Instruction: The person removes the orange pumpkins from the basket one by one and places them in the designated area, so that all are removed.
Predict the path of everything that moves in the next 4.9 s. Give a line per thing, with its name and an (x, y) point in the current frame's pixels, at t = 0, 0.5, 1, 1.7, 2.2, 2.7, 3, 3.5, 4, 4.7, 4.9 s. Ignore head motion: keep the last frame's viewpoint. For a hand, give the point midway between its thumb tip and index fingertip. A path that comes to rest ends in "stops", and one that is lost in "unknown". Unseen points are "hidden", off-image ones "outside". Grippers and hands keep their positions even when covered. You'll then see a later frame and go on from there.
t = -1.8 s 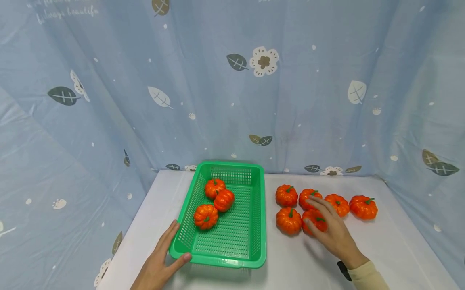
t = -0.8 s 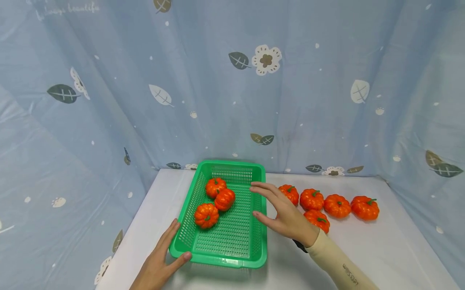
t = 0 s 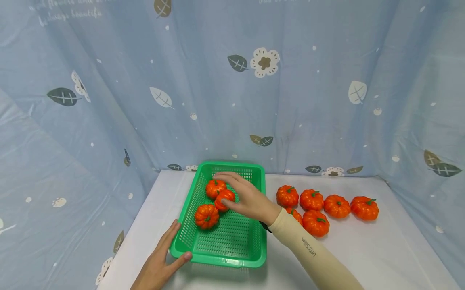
small orange pumpkin: (206, 217) (206, 217) (205, 218) (205, 220) (205, 221) (205, 222) (206, 221) (209, 216) (217, 206) (249, 199) (260, 197)
right hand: (214, 191) (199, 206) (200, 219) (200, 224) (200, 225) (201, 226) (202, 225) (205, 220) (214, 208) (246, 201) (259, 199)

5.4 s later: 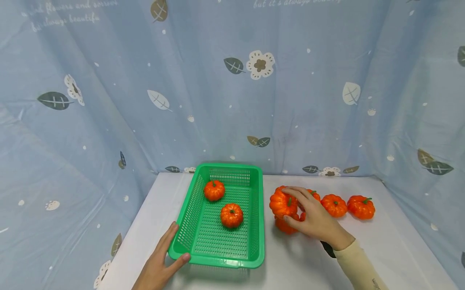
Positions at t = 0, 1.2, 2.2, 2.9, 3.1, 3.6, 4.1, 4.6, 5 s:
small orange pumpkin: (283, 203) (335, 212) (341, 223) stops
right hand: (282, 206) (335, 215) (340, 227) (338, 228) (337, 226) (337, 223) (338, 217) (329, 214) (319, 214)

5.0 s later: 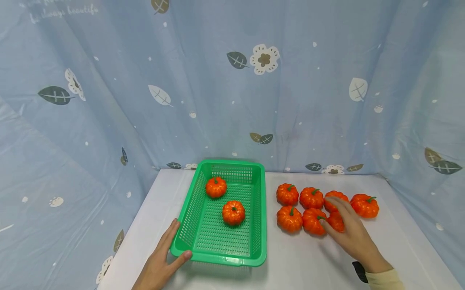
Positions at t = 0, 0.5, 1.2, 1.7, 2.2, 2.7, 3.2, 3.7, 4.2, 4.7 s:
right hand: (323, 212) (309, 211) (282, 213) (261, 214) (245, 208) (234, 204) (226, 202) (221, 208) (224, 214) (226, 217)

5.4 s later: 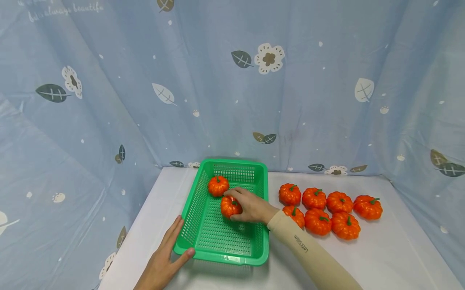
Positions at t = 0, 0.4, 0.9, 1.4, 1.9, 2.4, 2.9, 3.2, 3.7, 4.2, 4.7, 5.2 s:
small orange pumpkin: (232, 207) (233, 204) (237, 201) (258, 198) (279, 198) (301, 205) (332, 204) (343, 206) (363, 211) (373, 217) (378, 223) (375, 226)
right hand: (225, 208) (226, 206) (231, 204) (254, 200) (277, 200) (300, 205) (331, 203) (344, 206) (361, 209) (374, 216) (377, 221) (375, 224)

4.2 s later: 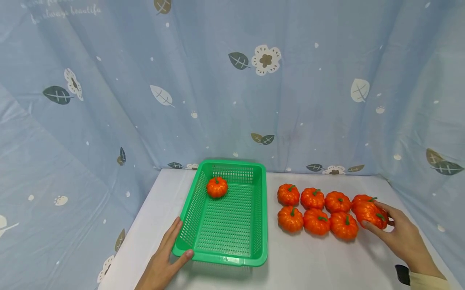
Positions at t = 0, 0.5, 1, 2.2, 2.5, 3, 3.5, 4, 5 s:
small orange pumpkin: (371, 216) (376, 222) (373, 225) (371, 226) stops
right hand: (371, 215) (375, 220) (373, 224) (370, 226) (371, 225) (377, 212) (345, 204) (294, 201) (246, 187)

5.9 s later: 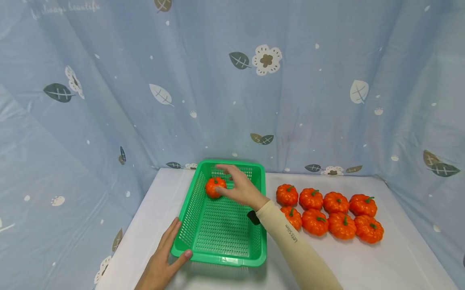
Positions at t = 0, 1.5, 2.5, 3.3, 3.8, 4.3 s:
small orange pumpkin: (216, 188) (215, 187) (214, 187) (212, 185) (215, 184) (225, 191)
right hand: (213, 178) (211, 185) (210, 186) (207, 184) (210, 183) (221, 192)

